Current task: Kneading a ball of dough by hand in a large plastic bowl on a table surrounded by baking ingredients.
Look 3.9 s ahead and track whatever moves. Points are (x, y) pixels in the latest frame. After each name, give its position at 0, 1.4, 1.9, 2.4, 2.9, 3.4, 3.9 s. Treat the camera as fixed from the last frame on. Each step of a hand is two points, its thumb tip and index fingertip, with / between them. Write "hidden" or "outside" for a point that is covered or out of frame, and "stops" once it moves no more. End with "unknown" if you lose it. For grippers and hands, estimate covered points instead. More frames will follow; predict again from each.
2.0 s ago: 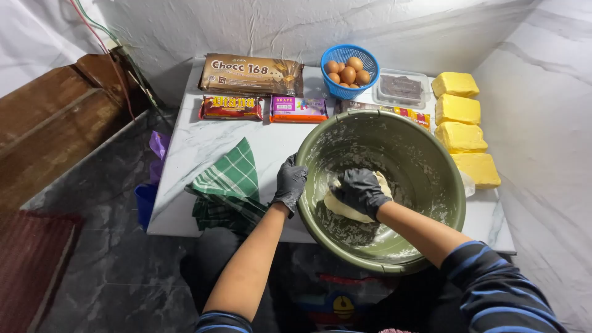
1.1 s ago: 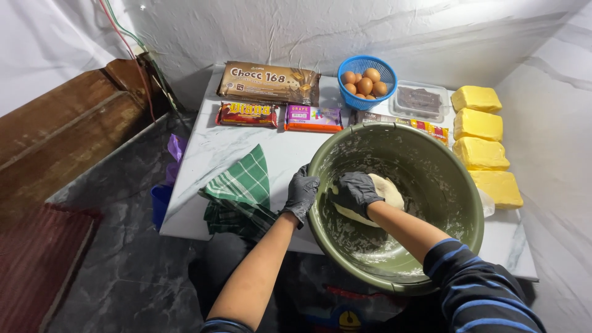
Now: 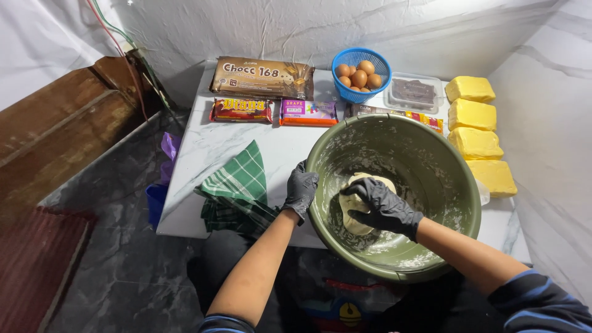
ball of pale dough: (364, 203) (371, 178) (364, 194) (361, 207) (362, 195) (363, 193) (354, 198)
right hand: (350, 214)/(348, 195) (378, 145)/(376, 157) (364, 167)/(367, 176) (333, 206)/(335, 175) (340, 163)/(349, 172) (349, 153)/(356, 164) (376, 157)/(376, 177)

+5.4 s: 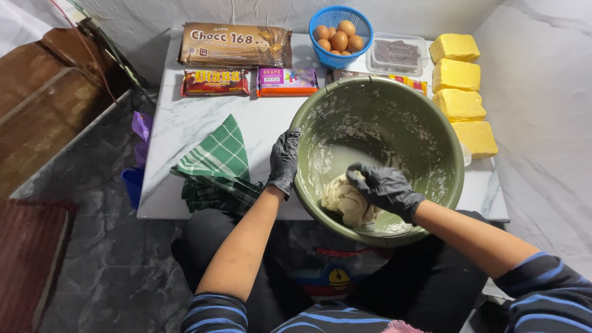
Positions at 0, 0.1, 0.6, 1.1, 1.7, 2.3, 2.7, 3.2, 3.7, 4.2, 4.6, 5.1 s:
ball of pale dough: (351, 199) (350, 199) (346, 191) (337, 155) (340, 154) (363, 138) (366, 154) (357, 161) (345, 170) (345, 150) (342, 155) (339, 194)
left hand: (299, 130)/(297, 131) (301, 131)/(297, 132) (295, 132)/(295, 127) (296, 137)/(299, 127) (299, 134)/(297, 129) (306, 134)/(296, 128) (307, 136)/(298, 131) (307, 134)/(298, 130) (307, 133)/(299, 129) (308, 135)/(297, 133) stops
right hand: (352, 179)/(354, 171) (351, 204)/(357, 191) (323, 183)/(327, 171) (343, 118)/(349, 129) (340, 161)/(339, 151) (367, 123)/(377, 117) (366, 163)/(368, 176) (345, 128)/(351, 133) (334, 179)/(339, 139) (335, 124)/(348, 122) (335, 134)/(351, 128) (328, 184)/(339, 195)

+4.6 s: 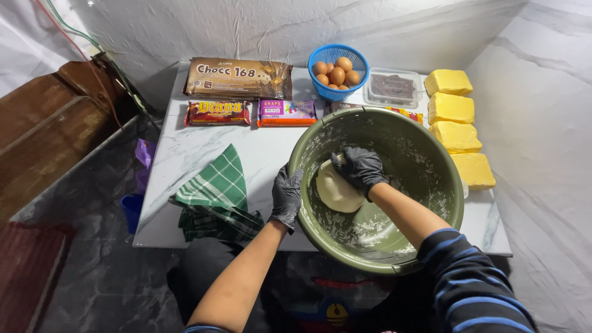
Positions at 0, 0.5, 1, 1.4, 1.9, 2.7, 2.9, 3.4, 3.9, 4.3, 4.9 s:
ball of pale dough: (340, 186) (337, 227) (338, 203) (337, 198) (343, 201) (343, 182) (351, 206) (360, 216) (349, 210) (344, 203) (345, 200)
large green plastic bowl: (376, 190) (377, 202) stops
left hand: (310, 165)/(296, 162) (308, 169)/(298, 165) (310, 167)/(300, 160) (309, 164)/(301, 157) (301, 175)/(307, 177) (305, 175)/(302, 165) (306, 174)/(304, 163) (306, 176)/(304, 165) (306, 183)/(302, 174) (304, 174)/(300, 164) (304, 176)/(299, 166)
right hand: (333, 166)/(349, 159) (325, 216)/(337, 228) (331, 161)/(336, 177) (337, 157)/(344, 167) (312, 176)/(321, 172) (343, 153)/(354, 167) (343, 198)/(357, 209) (351, 196)/(364, 217) (337, 177)/(350, 199) (330, 162)/(336, 181) (378, 161)/(380, 181)

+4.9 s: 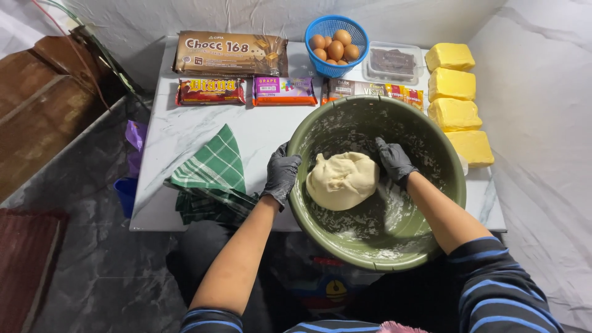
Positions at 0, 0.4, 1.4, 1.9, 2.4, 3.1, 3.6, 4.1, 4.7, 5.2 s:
ball of pale dough: (342, 180) (331, 191) (323, 185) (331, 179) (329, 202) (329, 182) (329, 182) (339, 164) (365, 149) (358, 155)
left hand: (300, 156)/(295, 146) (301, 155)/(297, 143) (304, 146)/(296, 140) stops
right hand: (376, 140)/(377, 160) (343, 153)/(345, 160) (309, 148)/(315, 148) (339, 146)/(341, 139) (322, 178)/(326, 165) (322, 142)/(333, 152) (322, 145)/(325, 140) (319, 174)/(316, 167) (371, 130)/(374, 122) (348, 167)/(361, 130)

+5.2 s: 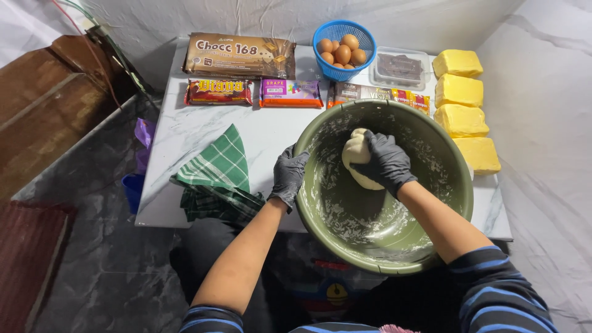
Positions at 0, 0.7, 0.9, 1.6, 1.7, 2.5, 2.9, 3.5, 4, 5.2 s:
ball of pale dough: (364, 160) (355, 194) (350, 191) (348, 174) (348, 174) (357, 188) (351, 181) (348, 181) (346, 193) (345, 182)
right hand: (354, 171)/(368, 135) (342, 203)/(348, 160) (330, 199)/(341, 159) (336, 141)/(345, 143) (337, 145)/(347, 145) (335, 201)/(343, 195) (330, 156)/(341, 168) (328, 157)/(342, 174) (321, 171)/(335, 182) (373, 139)/(376, 163)

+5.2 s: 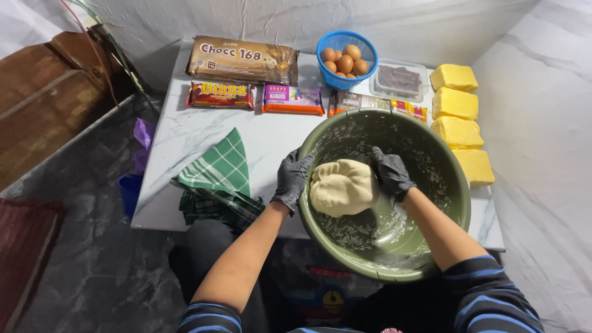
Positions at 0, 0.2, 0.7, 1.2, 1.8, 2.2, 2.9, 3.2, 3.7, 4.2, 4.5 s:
ball of pale dough: (343, 188) (337, 197) (321, 204) (323, 197) (328, 200) (330, 188) (336, 176) (346, 160) (381, 179) (370, 180) (358, 191)
right hand: (373, 147)/(374, 171) (357, 164)/(360, 179) (315, 178)/(311, 169) (322, 164)/(324, 157) (322, 233)/(315, 192) (322, 163)/(323, 158) (342, 203)/(336, 193) (323, 172)/(326, 158) (401, 187)/(406, 191) (359, 178)/(376, 156) (357, 209)/(345, 187)

